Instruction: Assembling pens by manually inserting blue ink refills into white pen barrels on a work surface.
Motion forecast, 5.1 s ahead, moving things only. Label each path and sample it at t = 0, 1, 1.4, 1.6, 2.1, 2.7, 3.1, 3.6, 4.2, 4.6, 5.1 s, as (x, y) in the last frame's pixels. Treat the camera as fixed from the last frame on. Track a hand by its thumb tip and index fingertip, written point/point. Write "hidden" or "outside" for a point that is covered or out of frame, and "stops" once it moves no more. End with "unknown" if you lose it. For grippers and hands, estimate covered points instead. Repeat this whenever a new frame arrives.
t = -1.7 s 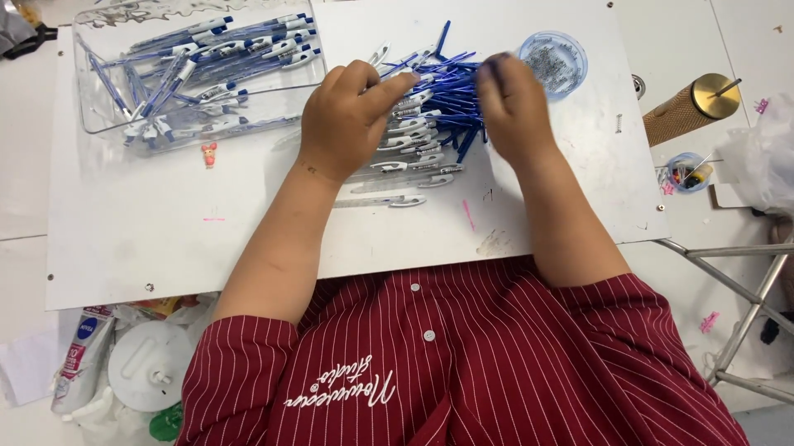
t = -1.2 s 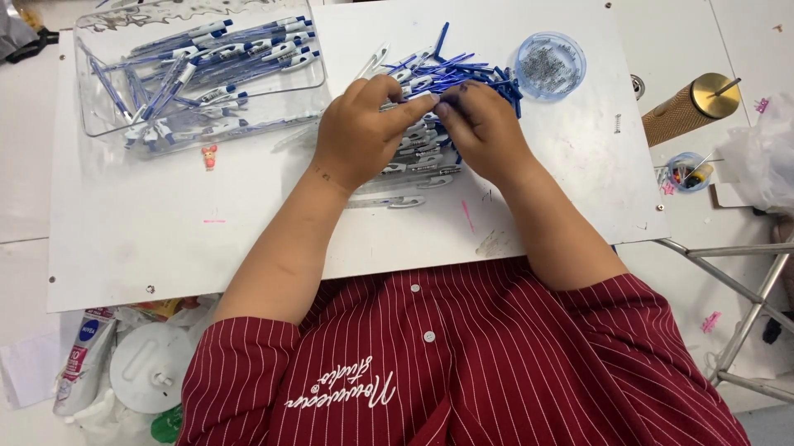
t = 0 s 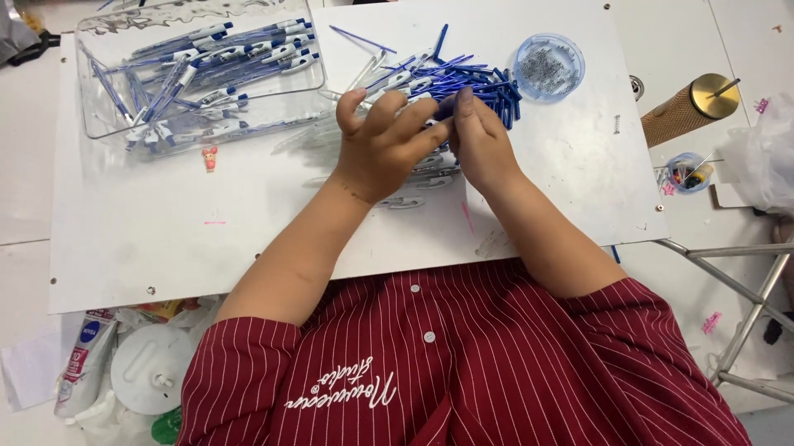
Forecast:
clear pen with white clip: (416, 114) (415, 91) hidden hidden hidden hidden hidden hidden hidden hidden hidden
clear pen with white clip: hidden hidden hidden hidden hidden (304, 75) (411, 119) (421, 110) (409, 83) (400, 79) (418, 94)
left hand: (439, 115)/(438, 130) (411, 116)/(430, 92) (283, 44)/(264, 33) (295, 50)/(268, 119) (298, 57)/(266, 130) (318, 80)/(284, 86) (432, 127)/(382, 117) (429, 126)/(426, 106) (399, 103)/(414, 90) (395, 95)/(407, 78) (405, 109)/(431, 95)
right hand: (469, 93)/(434, 117) (499, 57)/(497, 69) (544, 36)/(549, 51) (557, 35)/(558, 49) (549, 42)/(573, 80) (511, 50)/(507, 57) (444, 110)/(439, 112) (445, 113)/(440, 127) (496, 63)/(490, 80) (492, 67)/(489, 67) (447, 97)/(445, 92)

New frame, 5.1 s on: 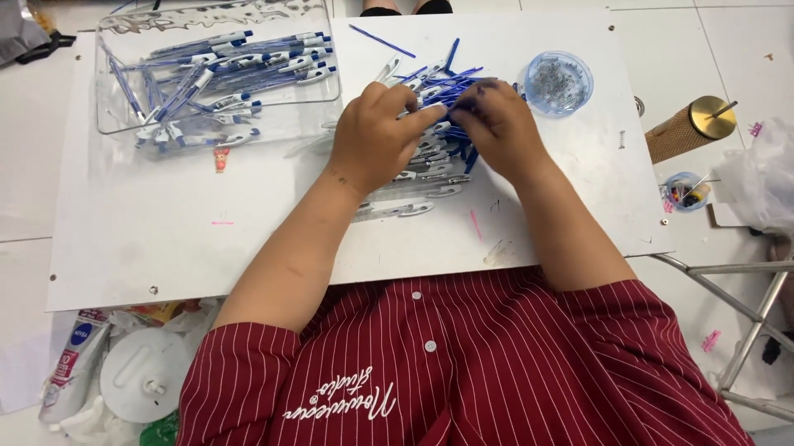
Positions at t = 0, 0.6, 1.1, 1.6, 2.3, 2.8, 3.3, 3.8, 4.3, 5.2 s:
clear pen with white clip: (428, 109) (422, 96) (431, 122) (414, 86) hidden hidden hidden hidden hidden hidden
clear pen with white clip: hidden hidden hidden hidden hidden (253, 72) (434, 117) (436, 113) (423, 86) (421, 107)
left hand: (414, 123)/(441, 110) (411, 102)/(430, 95) (443, 120)/(452, 129) (415, 112)/(421, 92) (275, 66)/(238, 97) (263, 53)/(247, 95) (424, 123)/(433, 108) (424, 120)/(440, 110) (394, 103)/(430, 82) (391, 112)/(438, 105)
right hand: (456, 112)/(454, 108) (502, 77)/(493, 67) (471, 105)/(438, 123) (526, 65)/(527, 68) (529, 70)/(538, 97) (521, 67)/(523, 74) (458, 116)/(452, 109) (468, 108)/(467, 125) (475, 102)/(478, 93) (449, 126)/(439, 114)

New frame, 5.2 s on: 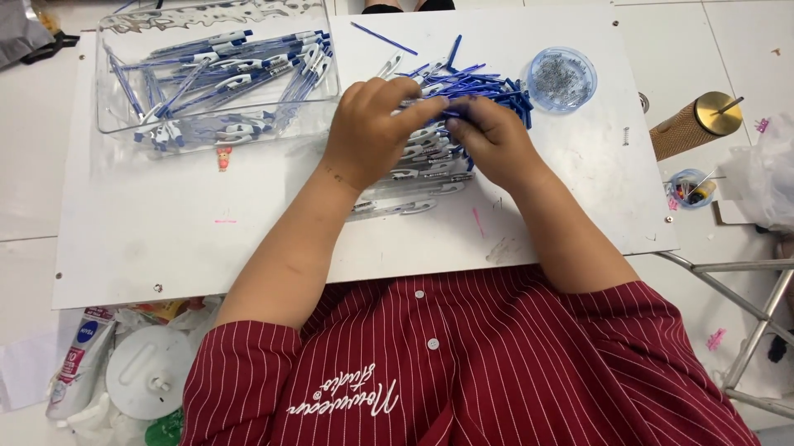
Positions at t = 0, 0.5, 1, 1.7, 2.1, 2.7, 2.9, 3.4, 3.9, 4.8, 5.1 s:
clear pen with white clip: (424, 104) (427, 104) (411, 81) (431, 121) (412, 87) hidden hidden hidden hidden hidden hidden
clear pen with white clip: hidden hidden hidden hidden hidden hidden hidden (252, 59) (444, 108) (441, 118) (435, 103)
left hand: (394, 109)/(441, 102) (411, 106)/(449, 104) (380, 92)/(424, 83) (442, 114)/(450, 130) (412, 105)/(421, 83) (243, 65)/(208, 41) (272, 94)/(243, 56) (259, 72)/(257, 62) (438, 120)/(464, 93) (439, 134)/(452, 100) (440, 126)/(451, 110)
right hand: (452, 123)/(442, 111) (467, 108)/(464, 110) (512, 82)/(511, 81) (467, 98)/(467, 139) (527, 60)/(529, 73) (532, 64)/(533, 64) (514, 69)/(520, 81) (513, 81)/(517, 79) (466, 116)/(460, 109) (457, 115)/(452, 136) (462, 108)/(460, 132)

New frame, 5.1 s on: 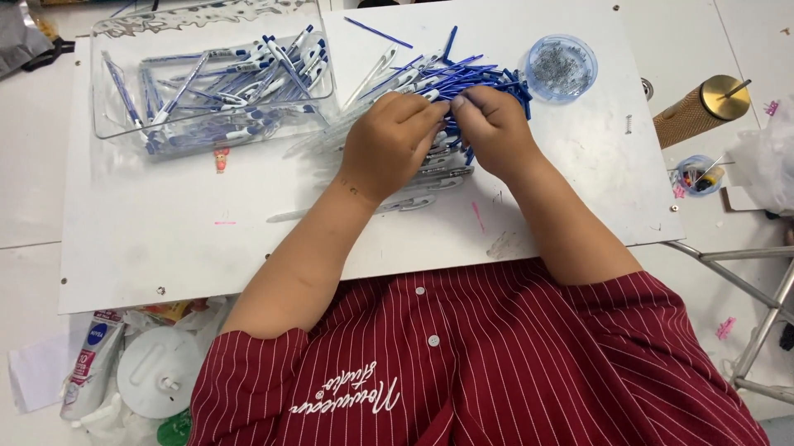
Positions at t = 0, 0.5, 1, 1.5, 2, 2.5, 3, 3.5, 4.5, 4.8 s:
clear pen with white clip: (431, 98) (424, 97) (428, 97) (424, 101) (419, 99) (407, 92) (405, 83) (396, 82) (426, 102) (423, 94)
left hand: (436, 121)/(447, 105) (420, 104)/(428, 98) (444, 116)/(447, 102) (447, 112)/(436, 126) (426, 92)/(436, 104) (392, 90)/(418, 90) (388, 95)/(415, 95) (373, 81)/(406, 79) (422, 103)/(456, 103) (411, 94)/(438, 93)
right hand: (459, 102)/(457, 126) (517, 78)/(511, 92) (477, 82)/(495, 116) (453, 101)/(427, 109) (433, 124)/(438, 128) (468, 89)/(463, 88) (456, 103)/(454, 102) (493, 82)/(495, 61) (439, 116)/(453, 116) (454, 102)/(461, 97)

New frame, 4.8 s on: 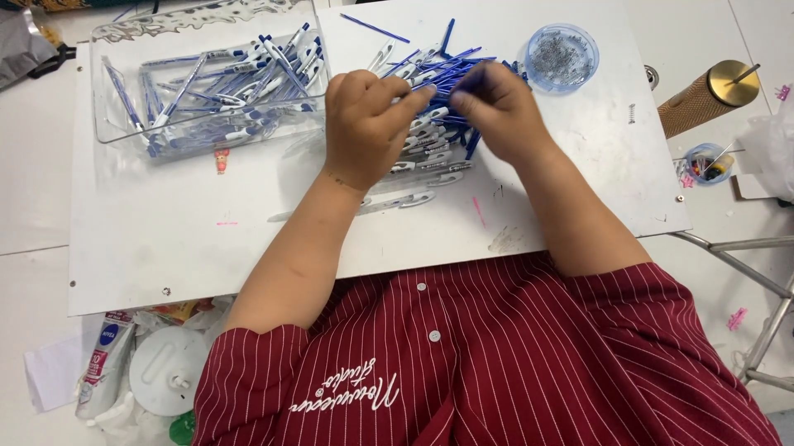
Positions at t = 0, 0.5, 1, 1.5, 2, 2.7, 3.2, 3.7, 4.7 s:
clear pen with white clip: hidden hidden hidden hidden (238, 80) (345, 103) (388, 92) (423, 92) (406, 85)
left hand: (407, 91)/(434, 89) (420, 117)/(418, 93) (257, 43)/(237, 37) (277, 62)/(256, 120) (249, 34)/(239, 79) (221, 63)/(294, 86) (402, 92)/(416, 83) (410, 108)/(419, 81) (390, 100)/(393, 85)
right hand: (452, 98)/(459, 92) (567, 41)/(564, 40) (573, 43)/(574, 48) (559, 43)/(577, 73) (562, 29)/(588, 9) (410, 142)/(407, 106) (436, 109)/(431, 91) (470, 87)/(464, 83) (537, 63)/(523, 75)

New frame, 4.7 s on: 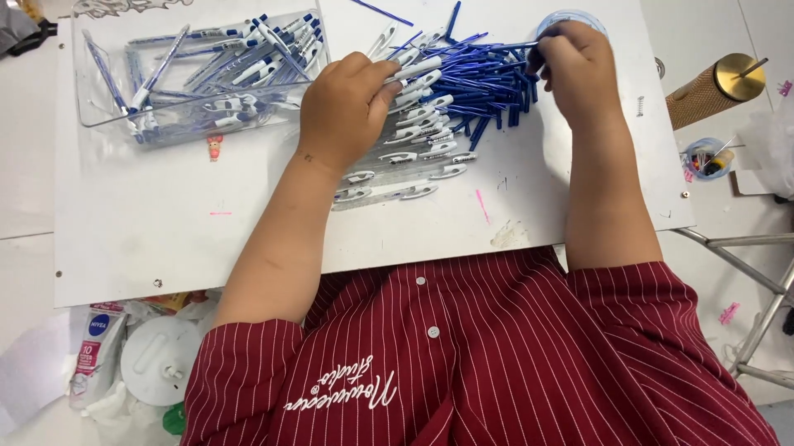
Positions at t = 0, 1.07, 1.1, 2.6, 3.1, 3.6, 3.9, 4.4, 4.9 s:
clear pen with white clip: (409, 69) (410, 59) (409, 60) (425, 95) (417, 81) hidden hidden hidden hidden
left hand: (393, 85)/(396, 69) (394, 78)/(395, 65) (395, 79)/(396, 64) (431, 83)/(446, 97) (407, 95)/(408, 80) (308, 29)/(282, 10) (295, 36)/(274, 111) (292, 46)/(264, 110) (286, 37)/(250, 55)
right hand: (547, 49)/(532, 62) (523, 58)/(511, 61) (516, 62)/(505, 65) (474, 59)/(459, 106) (526, 24)/(507, 73) (576, 13)/(568, 43) (577, 10)/(592, 58) (580, 6)/(591, 62) (585, 1)/outside

